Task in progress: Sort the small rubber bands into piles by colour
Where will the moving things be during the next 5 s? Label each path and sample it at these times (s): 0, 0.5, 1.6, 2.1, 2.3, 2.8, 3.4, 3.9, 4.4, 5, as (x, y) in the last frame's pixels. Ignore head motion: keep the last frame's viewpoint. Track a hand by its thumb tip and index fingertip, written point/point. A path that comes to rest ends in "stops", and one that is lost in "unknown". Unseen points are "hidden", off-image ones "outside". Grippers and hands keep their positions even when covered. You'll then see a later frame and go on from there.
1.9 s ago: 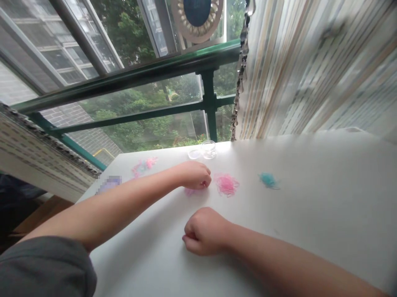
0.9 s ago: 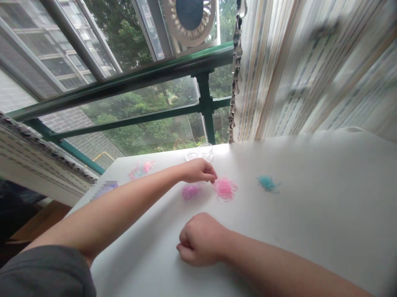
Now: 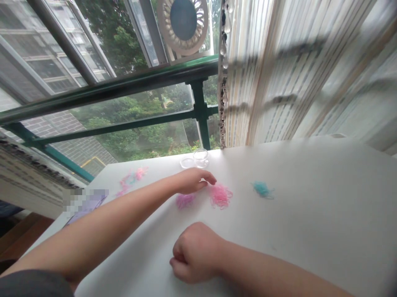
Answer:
small pink rubber band: hidden hidden hidden hidden hidden (122, 193) (121, 190) (136, 187) (172, 209) (179, 220)
left hand: (205, 184)/(215, 185) (206, 185)/(215, 186) (107, 184)/(109, 177) (114, 197)/(118, 191) (120, 202)/(121, 197) (121, 196)/(122, 194) (118, 192)/(122, 189) (135, 188)/(136, 185) (171, 210)/(169, 204) (177, 222)/(177, 214)
right hand: (176, 266)/(182, 267) (175, 267)/(182, 268) (187, 263)/(193, 262) unknown

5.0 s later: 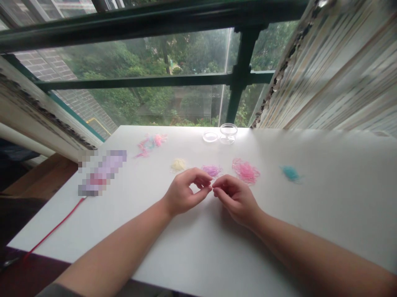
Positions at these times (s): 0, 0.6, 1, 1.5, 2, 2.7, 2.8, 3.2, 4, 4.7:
small pink rubber band: (212, 188) (213, 188) (212, 188) (210, 191) (209, 194) (205, 183) (204, 183) (198, 172) (204, 181) (206, 189)
left hand: (210, 189)/(210, 182) (210, 192)/(211, 182) (208, 191)/(211, 183) (207, 191)/(210, 185) (203, 194)/(210, 188) (202, 184)/(205, 185) (202, 184)/(203, 185) (197, 176)/(197, 177) (202, 181)/(203, 180) (205, 189)/(208, 187)
right hand: (215, 190)/(213, 189) (215, 188)/(217, 191) (214, 189)/(217, 195) (210, 194)/(214, 197) (211, 202)/(213, 202) (209, 205)/(211, 204) (209, 204)/(211, 203) (210, 197)/(213, 201) (208, 195)/(213, 190) (208, 194)/(211, 198)

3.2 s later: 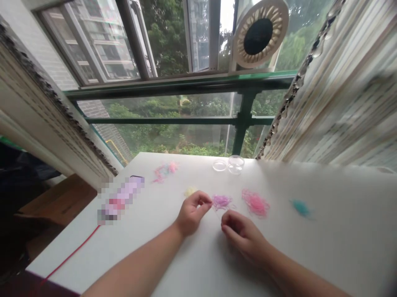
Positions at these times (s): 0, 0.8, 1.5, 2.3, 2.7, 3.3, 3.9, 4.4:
small pink rubber band: (212, 205) (218, 214) (221, 223) (224, 226) (226, 221) (225, 224) (226, 225) (223, 226)
left hand: (212, 208)/(212, 209) (216, 214)/(217, 212) (220, 223)/(222, 221) (226, 233)/(226, 223) (223, 229)/(224, 222) (224, 228)/(223, 229) (223, 229)/(222, 231) (222, 229)/(217, 231)
right hand: (224, 232)/(228, 237) (223, 230)/(228, 225) (223, 228)/(225, 233) (225, 228)/(226, 232) (227, 220)/(230, 225) (226, 222)/(228, 225) (229, 223)/(231, 223) (224, 227)/(226, 230)

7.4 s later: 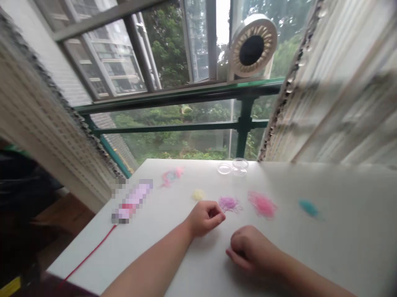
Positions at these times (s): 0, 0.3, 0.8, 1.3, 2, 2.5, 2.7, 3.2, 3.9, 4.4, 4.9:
small purple rubber band: hidden hidden hidden (178, 172) (171, 171) (188, 173) (211, 188) (229, 217) (229, 219) (227, 218) (227, 201)
left hand: (225, 217)/(219, 221) (220, 208)/(219, 216) (190, 161)/(192, 165) (176, 173)/(178, 171) (170, 172)/(172, 170) (188, 175)/(186, 177) (210, 189)/(209, 189) (227, 218)/(229, 217) (227, 224)/(229, 216) (226, 219)/(227, 218) (227, 202)/(226, 201)
right hand: (231, 251)/(246, 260) (228, 254)/(241, 264) (228, 256)/(240, 261) (229, 255)/(240, 259) (229, 255)/(240, 260) (229, 252)/(239, 257) (228, 240)/(234, 244) (231, 216)/(234, 225) (231, 219)/(234, 225) (231, 226)/(233, 230) (230, 247)/(245, 251)

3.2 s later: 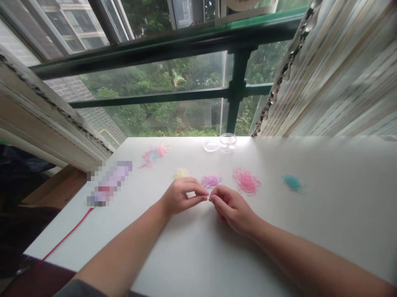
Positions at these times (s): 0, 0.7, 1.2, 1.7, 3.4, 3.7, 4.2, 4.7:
small purple rubber band: (209, 197) (209, 199) (207, 199) (210, 181) hidden hidden hidden hidden
small pink rubber band: hidden hidden hidden hidden (144, 178) (143, 179) (190, 178) (219, 189)
left hand: (206, 199)/(209, 198) (206, 204)/(209, 197) (205, 200)/(206, 198) (209, 182)/(209, 181) (141, 181)/(142, 180) (141, 179)/(143, 183) (186, 179)/(188, 179) (218, 187)/(220, 186)
right hand: (211, 197)/(214, 205) (211, 200)/(214, 205) (210, 206)/(212, 209) (209, 225)/(222, 229) (213, 222)/(225, 226) (212, 223)/(225, 227) (211, 224)/(225, 227) (219, 195)/(227, 199)

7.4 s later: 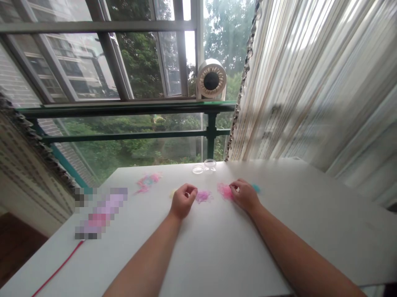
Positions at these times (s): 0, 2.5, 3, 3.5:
left hand: (197, 191)/(197, 192) (140, 191)/(142, 189) (142, 188)/(148, 186) (143, 190)/(146, 189)

